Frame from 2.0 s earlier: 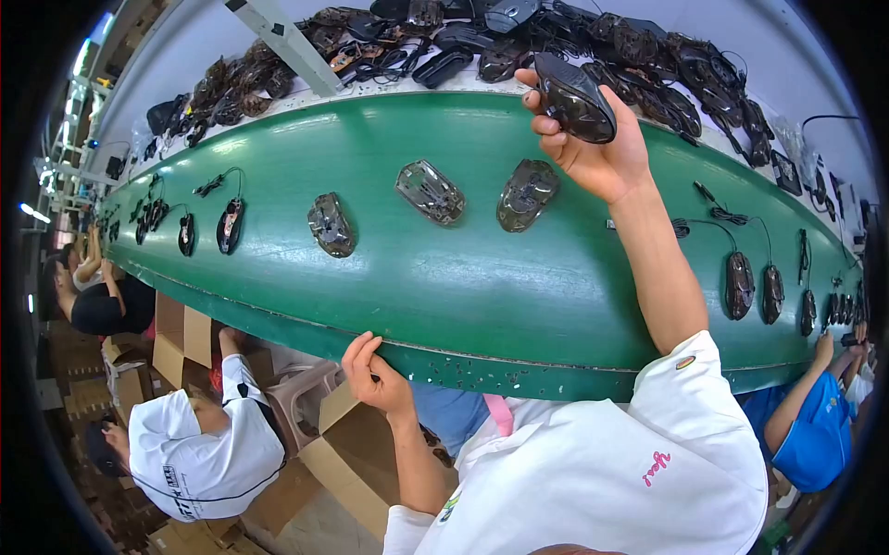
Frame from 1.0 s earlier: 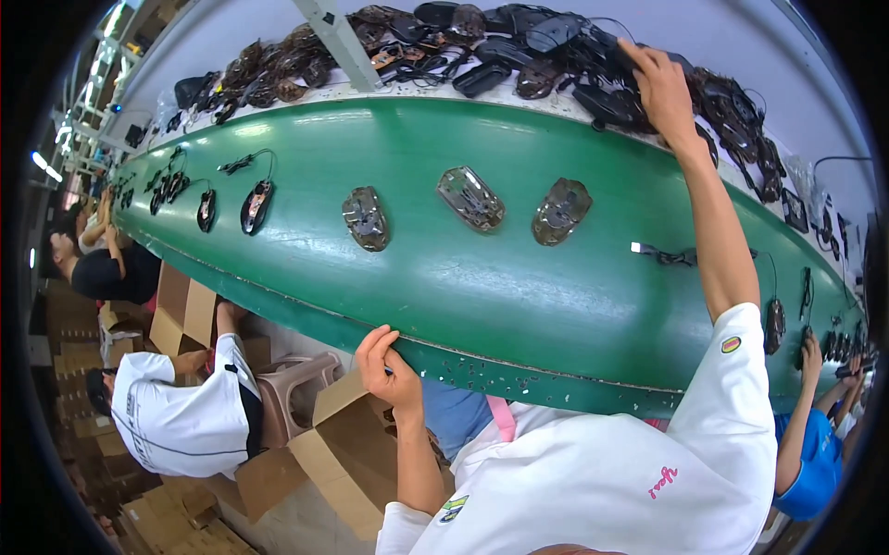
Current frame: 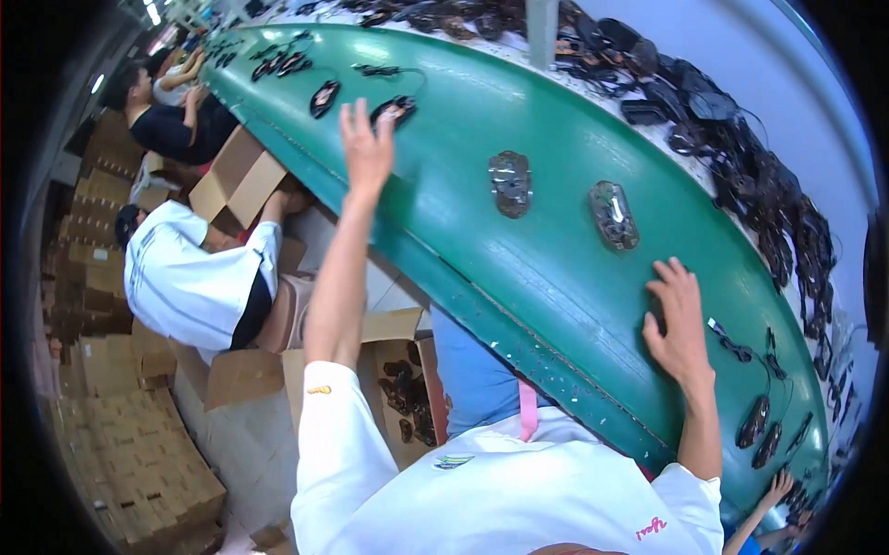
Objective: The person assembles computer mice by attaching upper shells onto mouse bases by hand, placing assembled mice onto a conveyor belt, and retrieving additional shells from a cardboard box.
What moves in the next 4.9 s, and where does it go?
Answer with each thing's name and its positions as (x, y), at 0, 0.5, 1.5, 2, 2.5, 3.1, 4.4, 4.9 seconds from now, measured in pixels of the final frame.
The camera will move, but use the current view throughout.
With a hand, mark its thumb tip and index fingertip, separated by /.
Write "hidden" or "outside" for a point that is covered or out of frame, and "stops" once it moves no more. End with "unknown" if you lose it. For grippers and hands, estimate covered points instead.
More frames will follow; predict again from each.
translucent dark mouse upper shell: (658, 308) (664, 337) (571, 357) (556, 357) (543, 364) (529, 363) (509, 372) (500, 376)
black wired mouse base: (394, 112) (395, 130) (550, 352) (549, 360) (539, 368) (526, 369) (509, 381) (500, 387)
left hand: (386, 122)/(366, 106) (398, 139)/(378, 125) (530, 366)/(524, 309) (527, 388)/(525, 324) (519, 407)/(504, 336) (516, 409)/(499, 340) (498, 375)/(501, 341) (495, 378)/(495, 347)
right hand: (651, 314)/(654, 287) (650, 362)/(664, 326) (563, 407)/(567, 371) (554, 404)/(547, 376) (549, 408)/(536, 383) (538, 407)/(523, 380) (512, 365)/(513, 340) (508, 370)/(502, 360)

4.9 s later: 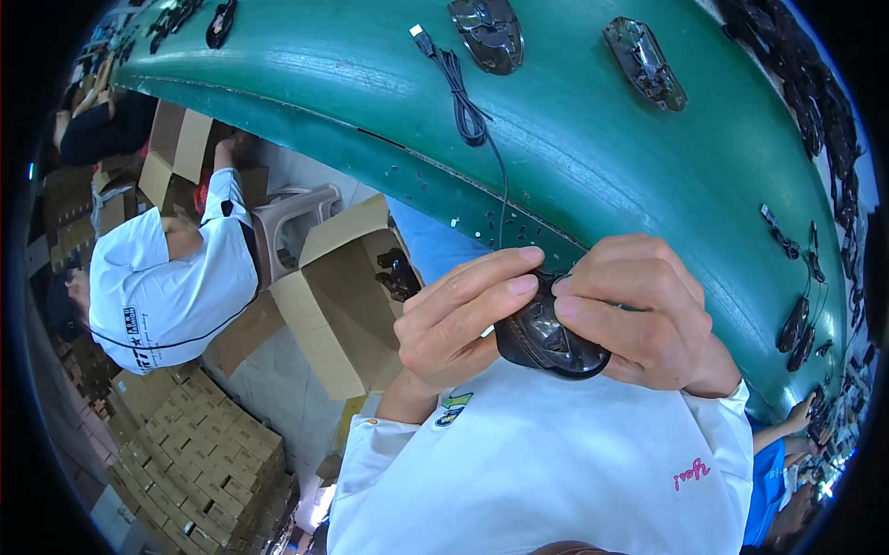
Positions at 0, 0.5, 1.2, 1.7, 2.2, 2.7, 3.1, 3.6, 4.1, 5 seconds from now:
translucent dark mouse upper shell: (553, 330) (551, 322) (481, 230) (524, 247) (518, 248) (526, 256) (520, 241) (500, 209) (435, 185) hidden
black wired mouse base: (550, 333) (548, 325) (478, 233) (521, 248) (516, 250) (523, 257) (517, 242) (497, 212) (433, 188) hidden
left hand: (538, 312)/(537, 281) (536, 304)/(539, 270) (488, 292)/(456, 192) (537, 312)/(480, 190) (532, 311)/(481, 192) (532, 316)/(496, 204) (526, 304)/(484, 195) (520, 268)/(467, 188) (427, 266)/(400, 174) (437, 196)/(439, 171)
right hand: (563, 320)/(557, 314) (561, 322)/(550, 317) (555, 317)/(516, 310) (543, 299)/(529, 160) (540, 292)/(521, 162) (546, 275)/(525, 165) (533, 275)/(522, 166) (489, 250)/(464, 214) (418, 213)/(403, 201) unknown

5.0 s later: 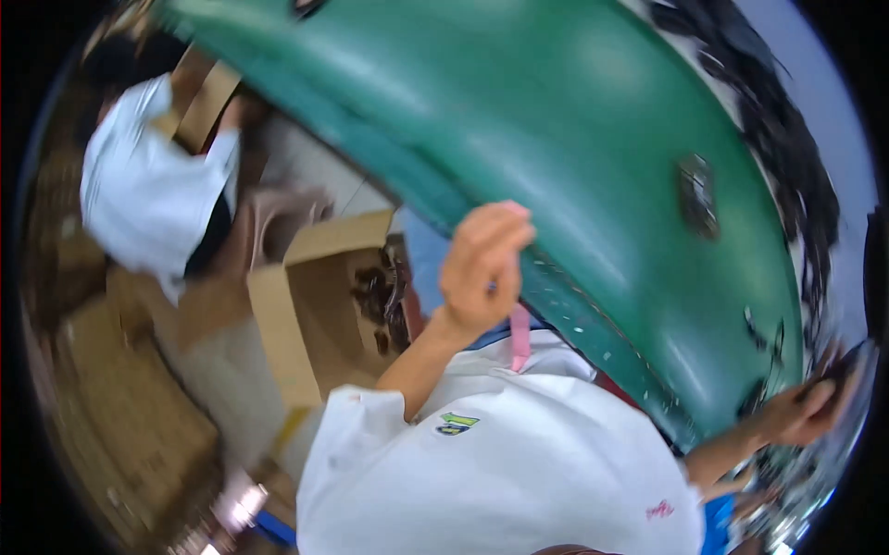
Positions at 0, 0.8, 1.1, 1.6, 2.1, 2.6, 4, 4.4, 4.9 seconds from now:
translucent dark mouse upper shell: (833, 382) (727, 320) (723, 317) (737, 335) stops
black wired mouse base: (833, 382) (727, 320) (723, 317) (737, 335) stops
translucent dark mouse upper shell: (697, 196) (697, 196) (697, 196) (703, 191) (647, 232) (645, 234) (652, 247) (651, 258) (650, 281)
black wired mouse base: outside outside outside outside outside outside (663, 249) (668, 258) (665, 281)
left hand: (509, 250)/(527, 230) (530, 277)/(545, 260) (520, 282)/(536, 264) (518, 280)/(536, 265) (517, 278)/(530, 260) (363, 41)/(346, 16) (623, 272)/(614, 208) (618, 292)/(614, 213) (602, 323)/(614, 228)
right hand: (824, 371)/(842, 367) (724, 316)/(739, 296) (719, 323)/(743, 301) (684, 231)/(700, 191) (667, 246)/(671, 214) (633, 255)/(630, 225) (636, 268)/(655, 231) (634, 296)/(658, 258) (616, 321)/(634, 289)

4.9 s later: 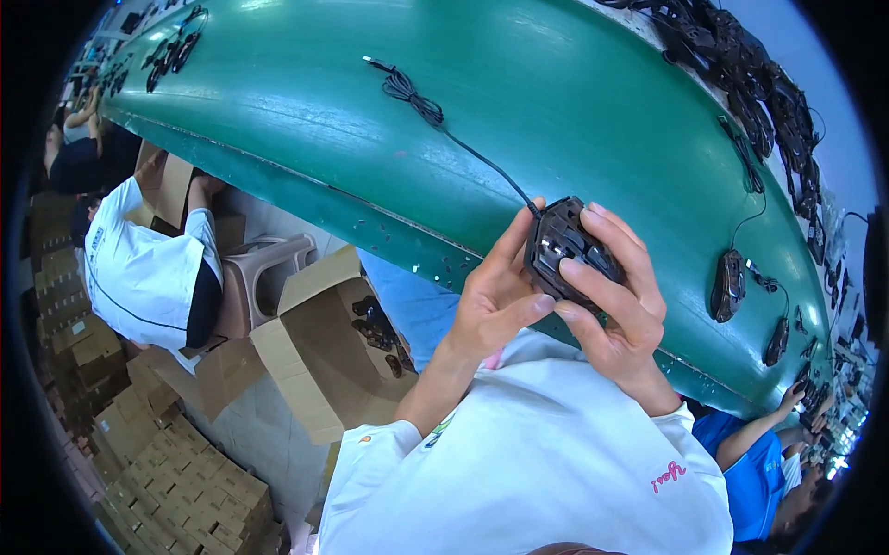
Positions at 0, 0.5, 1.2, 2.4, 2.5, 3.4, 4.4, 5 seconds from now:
translucent dark mouse upper shell: (575, 254) (565, 281) (546, 272) (464, 305) (466, 313) (474, 297) (662, 209) (660, 209)
black wired mouse base: (568, 257) (559, 280) (534, 260) (431, 296) (432, 303) (454, 293) (661, 206) (660, 209)
left hand: (547, 310)/(530, 204) (544, 340)/(519, 240) (542, 334)/(499, 232) (451, 301)/(440, 258) (452, 302)/(441, 264) (462, 302)/(458, 265) (424, 228)/(432, 207) (398, 228)/(411, 203)
right hand: (553, 307)/(555, 269) (540, 338)/(542, 310) (525, 327)/(521, 293) (449, 293)/(445, 271) (454, 296)/(450, 282) (473, 292)/(460, 282) (666, 273)/(664, 243) (666, 272)/(666, 238)

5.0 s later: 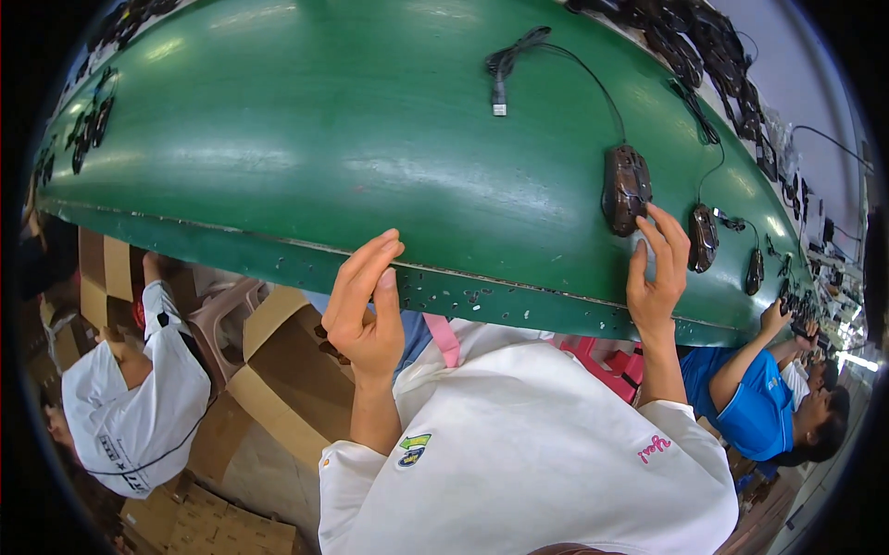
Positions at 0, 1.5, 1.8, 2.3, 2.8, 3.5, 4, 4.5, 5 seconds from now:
open cardboard box: (294, 375) (350, 350) (318, 370) (276, 457) (288, 507) (300, 521) (305, 554) (284, 540) (280, 463)
bunch of translucent dark mouse shells: (337, 344) (337, 344) (337, 344) (337, 344) (311, 371) (367, 419) (400, 430) (354, 427) (330, 405)
left hand: (387, 272)/(395, 244) (315, 398)/(303, 395) (295, 423)/(284, 415) (223, 491)/(220, 483) (223, 552)/(215, 544) outside outside outside/(217, 552) (213, 488)/(214, 490)
right hand: (642, 249)/(639, 222) (462, 282)/(412, 275) (348, 365)/(318, 371) (277, 357)/(262, 325) (267, 350)/(247, 323) (326, 465)/(335, 458) (322, 507)/(344, 519) (298, 482)/(306, 497) (276, 463)/(288, 481)

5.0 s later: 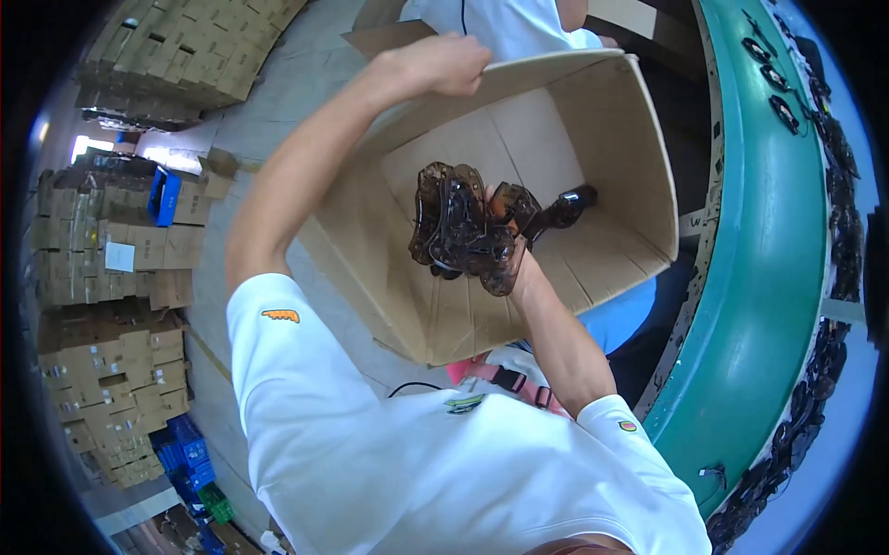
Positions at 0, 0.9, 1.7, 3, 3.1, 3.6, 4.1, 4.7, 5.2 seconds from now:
open cardboard box: (500, 201) (562, 207) (754, 345) (754, 345) (754, 345) (754, 345) hidden hidden hidden
bunch of translucent dark mouse shells: (467, 226) (628, 285) (794, 434) hidden hidden hidden hidden hidden hidden
pair of translucent dark mouse shells: hidden hidden hidden (791, 347) (791, 347) (781, 342) (782, 373) (784, 372) (775, 371)
left hand: (470, 77)/(456, 72) (539, 161)/(545, 145) (724, 417)/(763, 377) (759, 325)/(767, 321) (770, 342)/(781, 339) (768, 357)/(789, 345) (795, 380)/(800, 367) (804, 366)/(793, 379) (790, 374)/(787, 381)
right hand: (489, 187)/(453, 188) (600, 248)/(584, 231) (729, 342)/(721, 299) (717, 425)/(726, 418) (696, 410)/(706, 401) (675, 391)/(685, 390) (682, 373)/(687, 376) stops

